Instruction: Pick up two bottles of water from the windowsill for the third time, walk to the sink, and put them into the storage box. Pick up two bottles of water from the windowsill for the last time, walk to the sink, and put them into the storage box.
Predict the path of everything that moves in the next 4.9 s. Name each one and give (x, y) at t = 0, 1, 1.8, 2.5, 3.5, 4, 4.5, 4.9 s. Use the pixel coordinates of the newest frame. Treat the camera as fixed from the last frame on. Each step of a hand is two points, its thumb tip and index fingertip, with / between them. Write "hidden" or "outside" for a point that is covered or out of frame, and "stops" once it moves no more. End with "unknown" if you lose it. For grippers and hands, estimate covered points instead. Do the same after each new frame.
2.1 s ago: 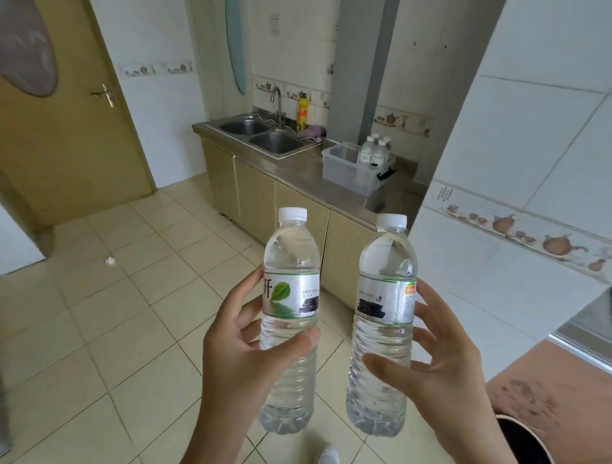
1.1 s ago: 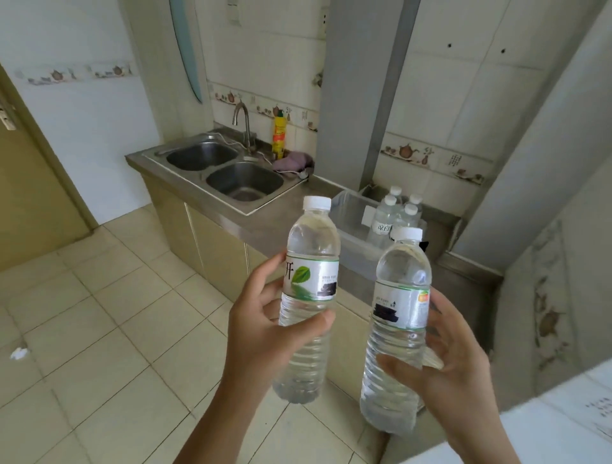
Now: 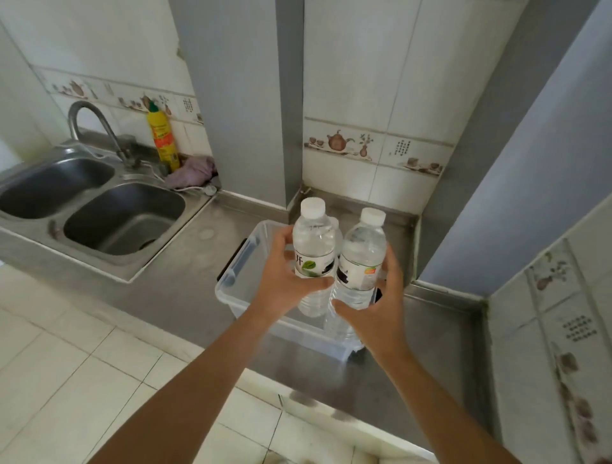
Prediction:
water bottle with green leaf label: (314, 260) (313, 295) (308, 296) (306, 296) (306, 296) hidden hidden hidden
water bottle with white and orange label: (358, 273) (349, 302) (340, 310) (337, 309) (337, 309) hidden hidden hidden
left hand: (332, 282)/(306, 234) (319, 324)/(309, 277) (328, 331)/(310, 270) (311, 334)/(304, 266) outside unknown
right hand: (329, 297)/(376, 243) (325, 316)/(352, 284) (315, 321)/(354, 290) (317, 345)/(358, 314) unknown

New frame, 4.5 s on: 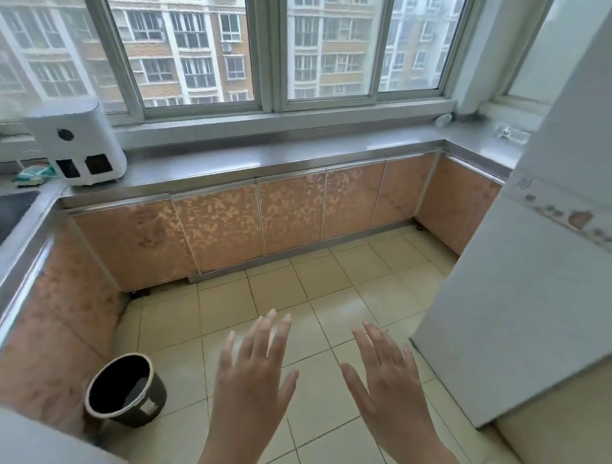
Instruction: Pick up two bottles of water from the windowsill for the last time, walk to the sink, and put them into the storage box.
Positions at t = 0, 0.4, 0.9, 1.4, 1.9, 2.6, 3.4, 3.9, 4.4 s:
left hand: (297, 375)/(285, 322) (320, 271)/(318, 240) (336, 184)/(333, 167) (372, 145)/(370, 137) (416, 123)/(417, 117) (454, 111)/(451, 109) (486, 112)/(483, 111) (493, 120)/(489, 119) (490, 124)/(486, 123)
right hand: (350, 360)/(353, 336) (353, 261)/(361, 255) (358, 175)/(361, 171) (389, 139)/(394, 139) (430, 120)/(436, 123) (468, 101)/(470, 103) (499, 109)/(501, 110) (508, 135)/(513, 130) (512, 137)/(512, 131)

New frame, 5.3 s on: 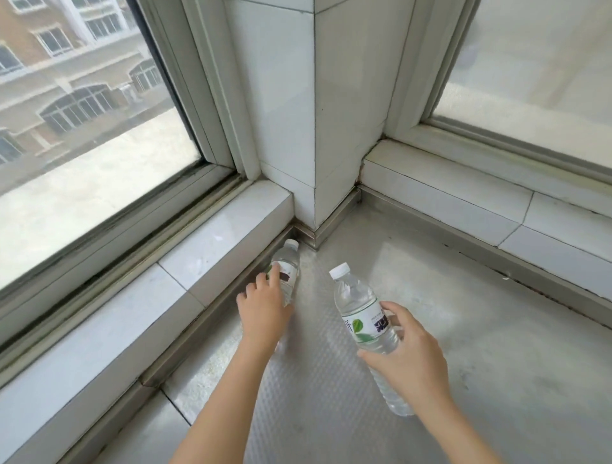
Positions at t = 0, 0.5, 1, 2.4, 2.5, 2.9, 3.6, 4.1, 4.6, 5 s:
water bottle with white and orange label: (279, 287) (275, 311) outside hidden hidden hidden hidden hidden hidden hidden
water bottle with green leaf label: (373, 337) (373, 349) outside hidden hidden hidden hidden hidden hidden hidden
left hand: (292, 307)/(276, 269) (290, 321)/(274, 278) outside/(200, 418) unknown
right hand: (360, 354)/(376, 306) (355, 367)/(377, 318) outside/(412, 419) unknown

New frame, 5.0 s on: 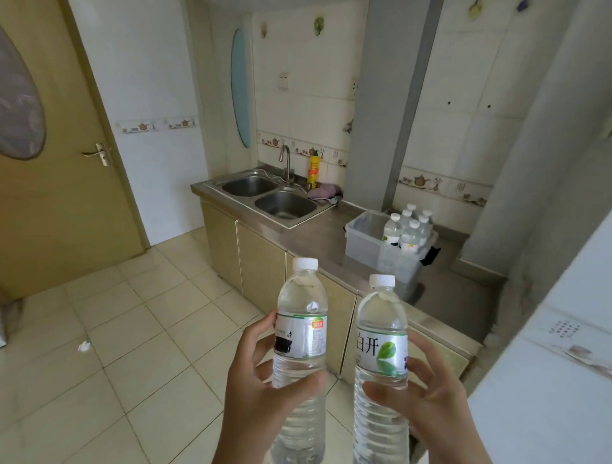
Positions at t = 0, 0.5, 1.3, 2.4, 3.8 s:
water bottle with white and orange label: (300, 365) (321, 228) (364, 177) (396, 212) (389, 204)
water bottle with green leaf label: (382, 378) (363, 243) (387, 186) (384, 209) (381, 209)
left hand: (327, 392)/(284, 318) (333, 242)/(317, 207) (372, 184)/(360, 165) (398, 219)/(400, 206) (383, 205)/(390, 198)
right hand: (362, 402)/(395, 334) (351, 261)/(379, 234) (378, 197)/(400, 181) (380, 218)/(394, 207) (389, 208)/(403, 203)

